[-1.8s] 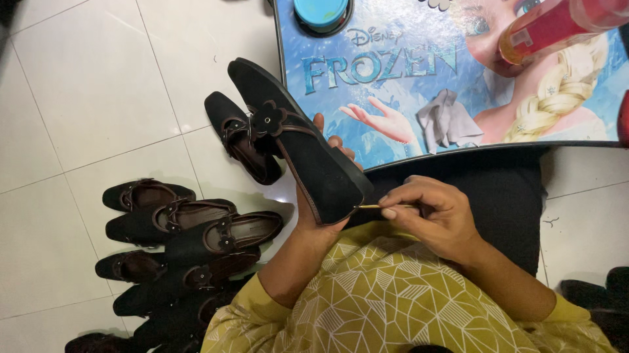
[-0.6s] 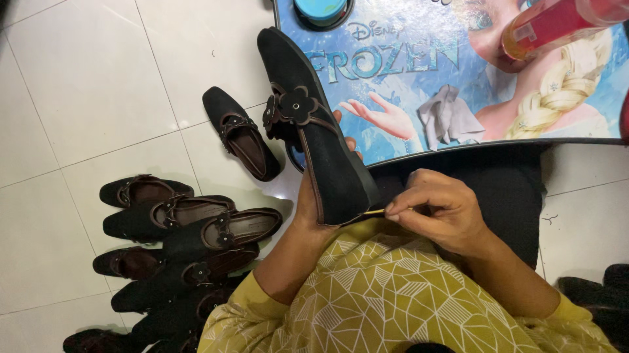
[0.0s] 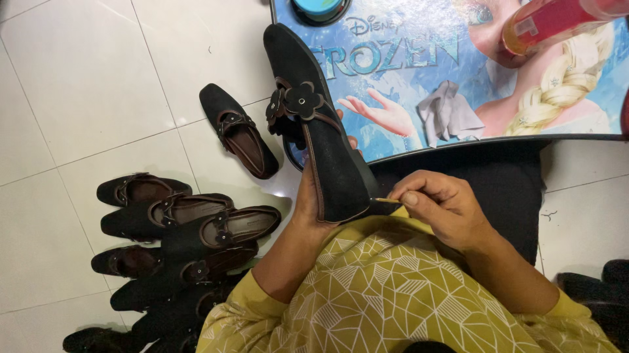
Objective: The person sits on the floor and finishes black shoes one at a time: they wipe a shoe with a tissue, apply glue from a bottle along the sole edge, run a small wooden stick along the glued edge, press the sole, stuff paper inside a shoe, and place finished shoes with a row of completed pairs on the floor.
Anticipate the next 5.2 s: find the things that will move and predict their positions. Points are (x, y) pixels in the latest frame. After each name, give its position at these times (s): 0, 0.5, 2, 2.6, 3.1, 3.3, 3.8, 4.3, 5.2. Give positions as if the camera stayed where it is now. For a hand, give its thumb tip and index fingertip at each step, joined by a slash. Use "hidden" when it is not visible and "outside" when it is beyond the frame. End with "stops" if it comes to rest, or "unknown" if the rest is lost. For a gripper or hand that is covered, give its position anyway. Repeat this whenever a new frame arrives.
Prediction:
black shoe with flower strap: (318, 126) (319, 125) (318, 125) (317, 125) (316, 124) (316, 123) (322, 136) (311, 142) (339, 164)
thin wooden stick: (395, 201) (383, 208) (384, 200) (382, 209) (379, 211) (389, 201) (397, 175) (368, 167) (463, 68)
crumpled grey-white tissue: (448, 113) (448, 113) (448, 113) (448, 113) (448, 113) (448, 113) (448, 113) (448, 113) (434, 109)
left hand: (319, 141)/(340, 115) (319, 142)/(338, 115) (316, 143)/(338, 116) (316, 148)/(340, 117) (313, 149)/(339, 115) (312, 151)/(338, 118) (322, 162)/(356, 129) (310, 154)/(360, 139) (334, 173)/(371, 176)
right hand: (406, 199)/(394, 199) (397, 211)/(391, 205) (394, 207)/(393, 198) (393, 212)/(389, 204) (396, 204)/(386, 210) (410, 191)/(398, 202) (415, 174)/(406, 172) (380, 176)/(381, 163) (445, 103)/(456, 91)

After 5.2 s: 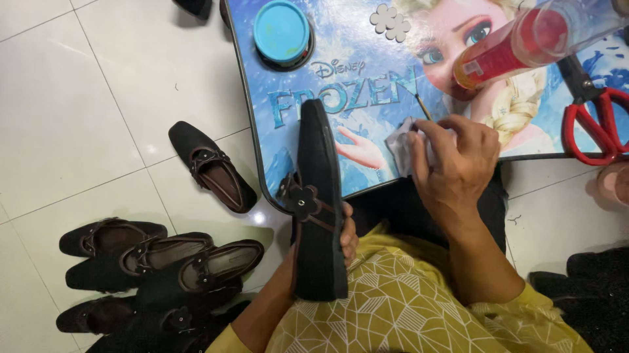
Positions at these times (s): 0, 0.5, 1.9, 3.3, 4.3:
black shoe with flower strap: (317, 201) (331, 204) (331, 204) (332, 198) (308, 186)
crumpled grey-white tissue: (404, 144) (357, 216) (357, 176) (424, 160) (447, 128)
left hand: (314, 211)/(350, 209) (344, 220)/(358, 240) (347, 228)/(358, 222) (329, 211)/(354, 210) (299, 189)/(334, 194)
right hand: (413, 136)/(422, 126) (367, 216)/(361, 204) (362, 171)/(356, 160) (457, 158)/(443, 142) (451, 135)/(452, 118)

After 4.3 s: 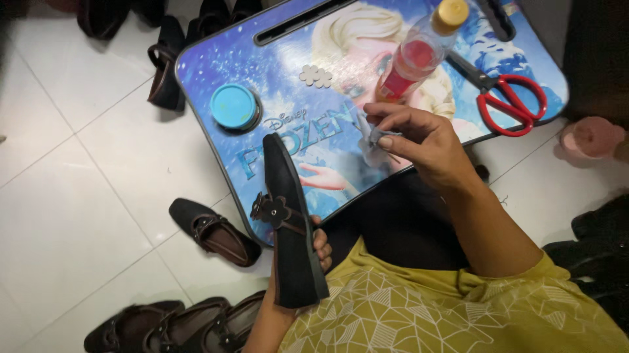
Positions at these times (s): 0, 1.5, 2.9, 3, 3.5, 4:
black shoe with flower strap: (291, 222) (306, 229) (322, 241) (328, 245) (133, 281) (127, 291)
crumpled grey-white tissue: (375, 140) (316, 223) (348, 196) (370, 194) (370, 175) (373, 172)
left hand: (284, 226)/(316, 222) (298, 240)/(327, 243) (284, 262)/(273, 250) (283, 266)/(271, 256) (122, 286)/(126, 295) (171, 260)/(124, 286)
right hand: (384, 145)/(379, 131) (335, 229)/(315, 219) (371, 215)/(369, 207) (368, 182)/(366, 173) (364, 156)/(364, 153) (363, 156)/(365, 152)

